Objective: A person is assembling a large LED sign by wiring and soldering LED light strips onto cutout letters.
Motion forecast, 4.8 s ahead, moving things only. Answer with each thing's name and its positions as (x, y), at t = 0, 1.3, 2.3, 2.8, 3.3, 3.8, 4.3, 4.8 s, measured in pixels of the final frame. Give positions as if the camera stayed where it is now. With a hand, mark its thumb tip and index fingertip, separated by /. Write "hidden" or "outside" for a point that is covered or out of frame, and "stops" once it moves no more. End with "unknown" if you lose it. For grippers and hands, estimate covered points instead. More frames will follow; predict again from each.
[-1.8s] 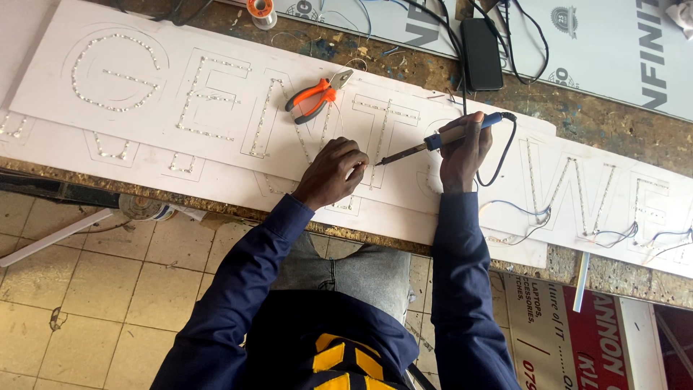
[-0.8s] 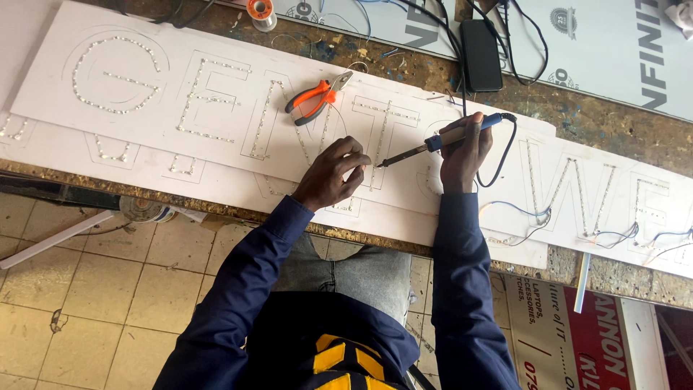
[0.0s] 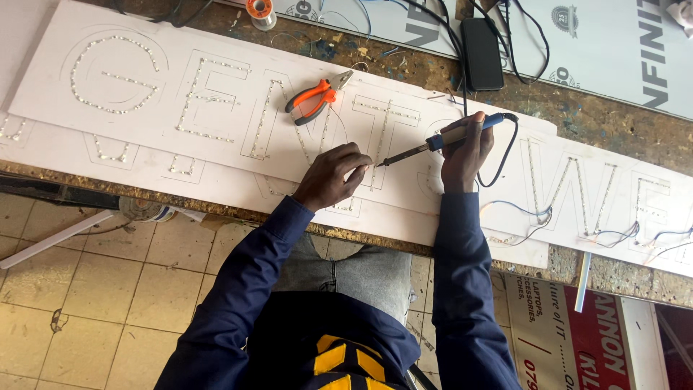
blue-handled soldering iron: (441, 141) (441, 141) (441, 141) (440, 141) (441, 142) (441, 141) (440, 142) (456, 130)
thin piece of solder wire: (371, 165) (372, 168) (372, 167) (372, 168) (371, 168) (372, 168) (372, 168) (348, 142)
left hand: (364, 166)/(370, 166) (364, 171)/(367, 171) (365, 172)/(369, 170) (367, 170)/(370, 170) (367, 170)/(370, 169) (368, 170)/(369, 169) (368, 168)/(370, 168) (348, 143)/(354, 142)
right hand: (482, 114)/(463, 123) (483, 115)/(463, 123) (483, 115)/(463, 122) (482, 115)/(461, 124) (483, 115)/(463, 123) (484, 116)/(463, 123) (481, 115)/(463, 124) (501, 103)/(487, 114)

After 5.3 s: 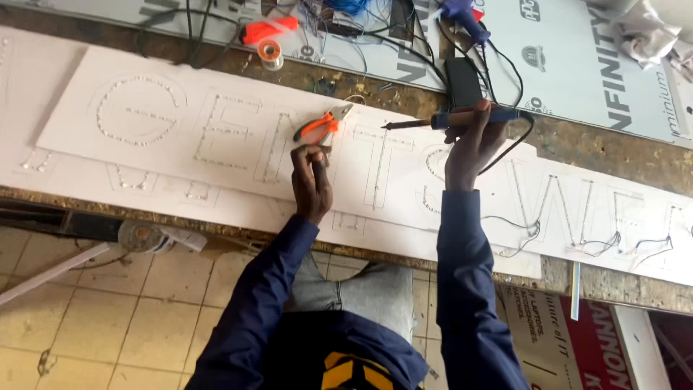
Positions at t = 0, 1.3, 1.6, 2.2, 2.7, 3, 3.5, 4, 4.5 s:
blue-handled soldering iron: (449, 120) (452, 131) (455, 130) (455, 119) (430, 105) (407, 100) (407, 104) (395, 86) (395, 86)
thin piece of solder wire: (327, 152) (346, 93) (335, 82) (333, 84) (304, 62) hidden hidden hidden hidden
left hand: (315, 160)/(317, 156) (346, 105)/(342, 103) (336, 84)/(327, 91) (334, 91)/(335, 88) (309, 64)/(305, 66) (295, 61)/(286, 50) (296, 63)/(287, 52) (293, 66)/(283, 52) (297, 75)/(280, 46)
right hand: (492, 112)/(476, 117) (483, 126)/(469, 125) (485, 124)/(468, 124) (488, 126)/(473, 126) (466, 113)/(450, 112) (437, 100)/(428, 105) (440, 108)/(420, 121) (383, 151)/(368, 147) (366, 160)/(358, 158)

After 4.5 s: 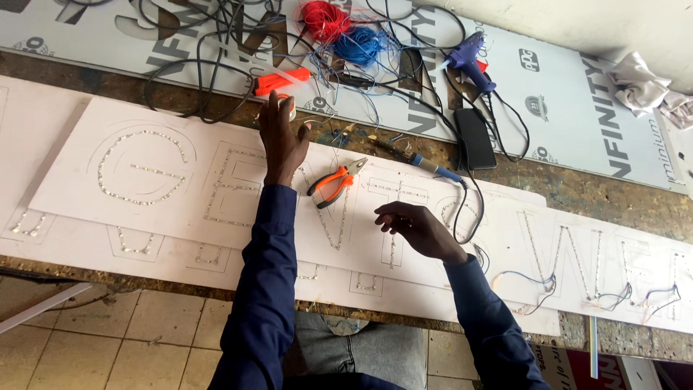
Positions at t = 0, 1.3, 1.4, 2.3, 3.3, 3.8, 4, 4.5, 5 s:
short blue and black wires: hidden hidden hidden (302, 90) (323, 94) (356, 126) (364, 132) (392, 186) (370, 209)
left hand: (308, 126)/(292, 99) (328, 117)/(307, 85) (328, 120)/(309, 89) (287, 99)/(298, 92) (321, 112)/(330, 110) (358, 118)/(368, 113) (362, 125)/(372, 126) (395, 169)/(401, 166) (359, 178)/(365, 178)
right hand: (384, 220)/(374, 216) (332, 97)/(327, 83) (331, 98)/(326, 83) (338, 109)/(324, 106) (352, 90)/(342, 83) (370, 150)/(362, 138) (382, 170)/(376, 161) (396, 195)/(391, 186) (379, 224)/(371, 216)

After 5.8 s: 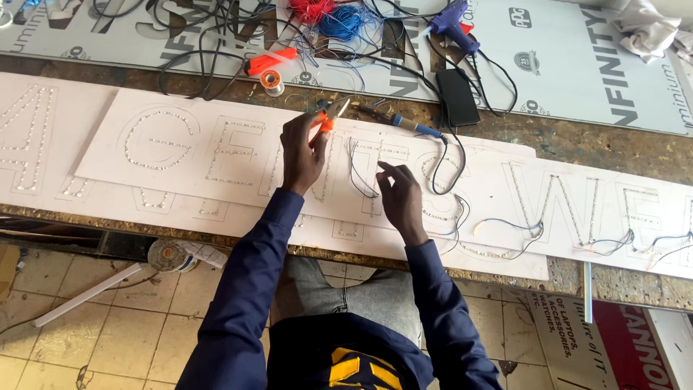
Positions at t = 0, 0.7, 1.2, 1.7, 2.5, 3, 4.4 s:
orange-handled pliers: (324, 121) (395, 147) (394, 152) (398, 154) (393, 154) (409, 138) (386, 127)
short blue and black wires: (356, 177) (356, 177) (359, 186) (351, 177) (363, 157) (353, 158) (364, 130)
left hand: (326, 134)/(324, 118) (346, 152)/(346, 143) (357, 154)/(354, 147) (348, 146)/(350, 148) (364, 136)/(371, 138) (370, 114)/(373, 113) (376, 127)/(376, 127)
right hand: (377, 176)/(377, 162) (402, 141)/(390, 124) (385, 157)/(388, 134) (378, 153)/(400, 128) (387, 157)/(392, 136) (391, 141)/(397, 126) (380, 120)/(390, 105)

